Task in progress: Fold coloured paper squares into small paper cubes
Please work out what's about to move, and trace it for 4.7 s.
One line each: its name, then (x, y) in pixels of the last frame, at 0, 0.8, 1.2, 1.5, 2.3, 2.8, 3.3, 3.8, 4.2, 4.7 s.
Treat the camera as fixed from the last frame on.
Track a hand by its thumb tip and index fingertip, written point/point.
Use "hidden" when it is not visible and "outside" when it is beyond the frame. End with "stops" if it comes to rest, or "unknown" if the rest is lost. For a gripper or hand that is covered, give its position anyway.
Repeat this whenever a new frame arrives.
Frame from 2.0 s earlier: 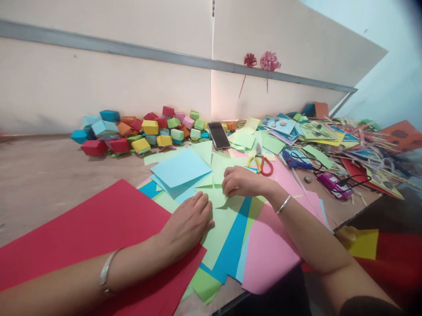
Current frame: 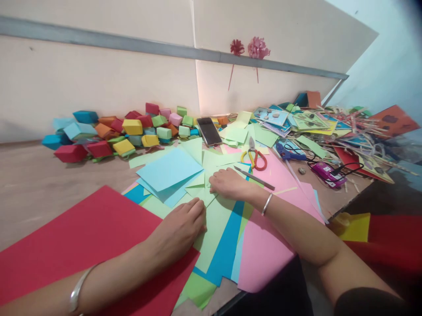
left hand: (204, 221)/(204, 219) (205, 214)/(208, 213) (204, 216)/(211, 210) (205, 216)/(209, 210) (209, 213)/(216, 207) unknown
right hand: (209, 189)/(214, 186) (209, 190)/(213, 186) (207, 195)/(212, 184) (217, 191)/(221, 179) (222, 189)/(223, 184) (221, 189)/(223, 183) (221, 189)/(222, 183) (220, 197)/(215, 190) (213, 187)/(216, 192) (211, 187)/(214, 191)

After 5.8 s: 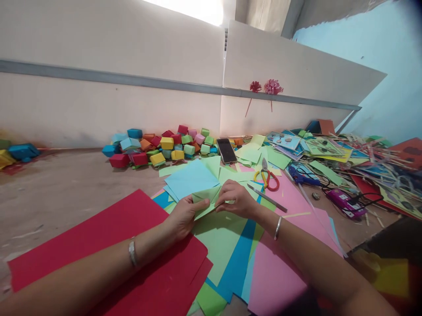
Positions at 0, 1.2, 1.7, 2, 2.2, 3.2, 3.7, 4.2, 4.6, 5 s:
light green folded paper square: (206, 199) (210, 190) (209, 189) (211, 189) (210, 189) (213, 196) (213, 193) (199, 194) (191, 190) (201, 206)
left hand: (215, 199)/(211, 196) (212, 194)/(208, 184) (211, 193)/(208, 186) (214, 193)/(209, 189) (212, 192)/(208, 189) (209, 196)/(207, 195) (209, 195)/(212, 193) unknown
right hand: (212, 211)/(216, 208) (215, 196)/(220, 199) (217, 191)/(219, 193) (219, 192)/(222, 195) (219, 192)/(224, 193) (223, 194)/(220, 190) (218, 193)/(218, 193) (214, 198)/(208, 193) (207, 207)/(206, 209) (213, 207)/(198, 205)

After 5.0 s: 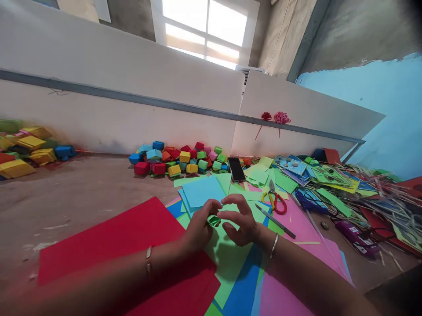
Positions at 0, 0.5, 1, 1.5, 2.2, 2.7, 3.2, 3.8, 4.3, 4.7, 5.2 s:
light green folded paper square: (213, 220) (215, 218) (220, 212) (226, 210) (225, 211) (228, 214) (221, 207) (220, 214) (217, 215) (227, 217) (219, 198)
left hand: (216, 221)/(220, 215) (212, 222)/(219, 209) (222, 221)/(224, 223) (225, 213)/(228, 226) (224, 215)/(226, 218) (226, 218)/(230, 222) (219, 208)/(223, 210) (219, 208)/(217, 212) (218, 204)/(212, 208) (215, 206)/(220, 204) (212, 201)/(214, 203)
right hand: (227, 222)/(216, 218) (219, 220)/(218, 222) (223, 211)/(226, 212) (230, 204)/(233, 211) (224, 211)/(223, 203) (217, 217)/(231, 220) (222, 207)/(225, 206) (221, 207)/(226, 211) (217, 208)/(223, 213) (220, 208)/(224, 213) (235, 193)/(234, 192)

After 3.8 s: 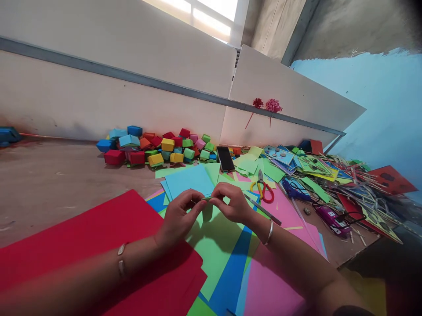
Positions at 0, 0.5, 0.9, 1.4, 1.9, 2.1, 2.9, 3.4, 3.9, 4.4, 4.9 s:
light green folded paper square: (207, 206) (204, 207) (216, 209) (206, 189) (210, 193) (209, 196) (210, 204) (210, 203) (205, 204) (205, 215) (205, 207)
left hand: (206, 200)/(204, 204) (206, 195)/(199, 199) (202, 197)/(208, 196) (199, 192)/(201, 194) (201, 195)/(204, 196) (205, 197)/(205, 199) (213, 206)/(209, 215) (213, 204)/(210, 212) (210, 198)/(202, 212) (207, 196)/(202, 204) (206, 196)/(201, 201)
right hand: (209, 199)/(214, 203) (205, 200)/(211, 205) (207, 200)/(212, 204) (224, 184)/(223, 183) (216, 190)/(220, 192) (216, 191)/(221, 192) (212, 197)/(213, 201) (210, 193)/(212, 198) (208, 192)/(212, 200) (203, 206)/(210, 211) (206, 205)/(213, 212)

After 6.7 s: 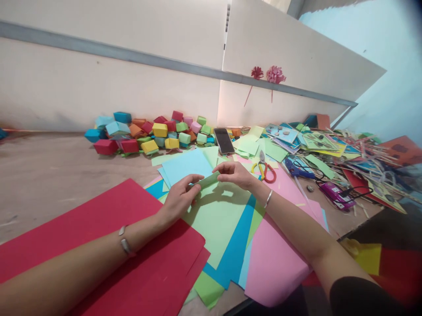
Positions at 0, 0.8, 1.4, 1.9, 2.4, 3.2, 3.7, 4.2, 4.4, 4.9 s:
light green folded paper square: (209, 183) (208, 188) (210, 191) (212, 191) (214, 196) (212, 193) (211, 193) (212, 191) (212, 190) (211, 187)
left hand: (204, 184)/(204, 180) (202, 180)/(205, 186) (211, 189)/(209, 192) (213, 195)/(209, 196) (214, 199)/(212, 197) (211, 201)/(206, 202) (210, 201)/(205, 201) (212, 198)/(208, 195) (210, 195)/(208, 192) (209, 199)/(206, 193)
right hand: (216, 179)/(213, 173) (211, 185)/(211, 177) (214, 183)/(211, 175) (224, 186)/(224, 173) unknown

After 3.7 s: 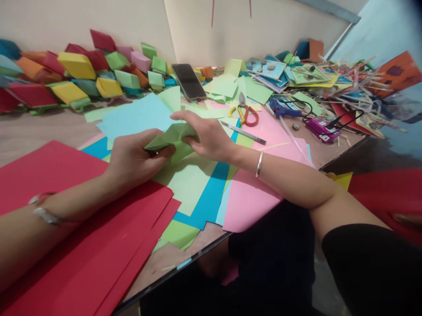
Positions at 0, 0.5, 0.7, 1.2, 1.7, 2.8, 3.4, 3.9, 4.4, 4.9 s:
light green folded paper square: (173, 140) (173, 138) (174, 137) (172, 135) (180, 133) (179, 133) (175, 136) (166, 133) (167, 132) (170, 137)
left hand: (171, 148)/(166, 150) (172, 145)/(169, 144) (170, 143)/(170, 141) (174, 149)/(169, 144) (172, 147)/(177, 141) (175, 146)/(178, 144) (176, 146)/(173, 148) (174, 146)/(172, 144) (174, 145)/(163, 153) (170, 144)/(164, 152)
right hand: (189, 138)/(170, 119) (191, 136)/(172, 110) (193, 133)/(174, 101) (188, 132)/(171, 101) (191, 135)/(179, 108) unknown

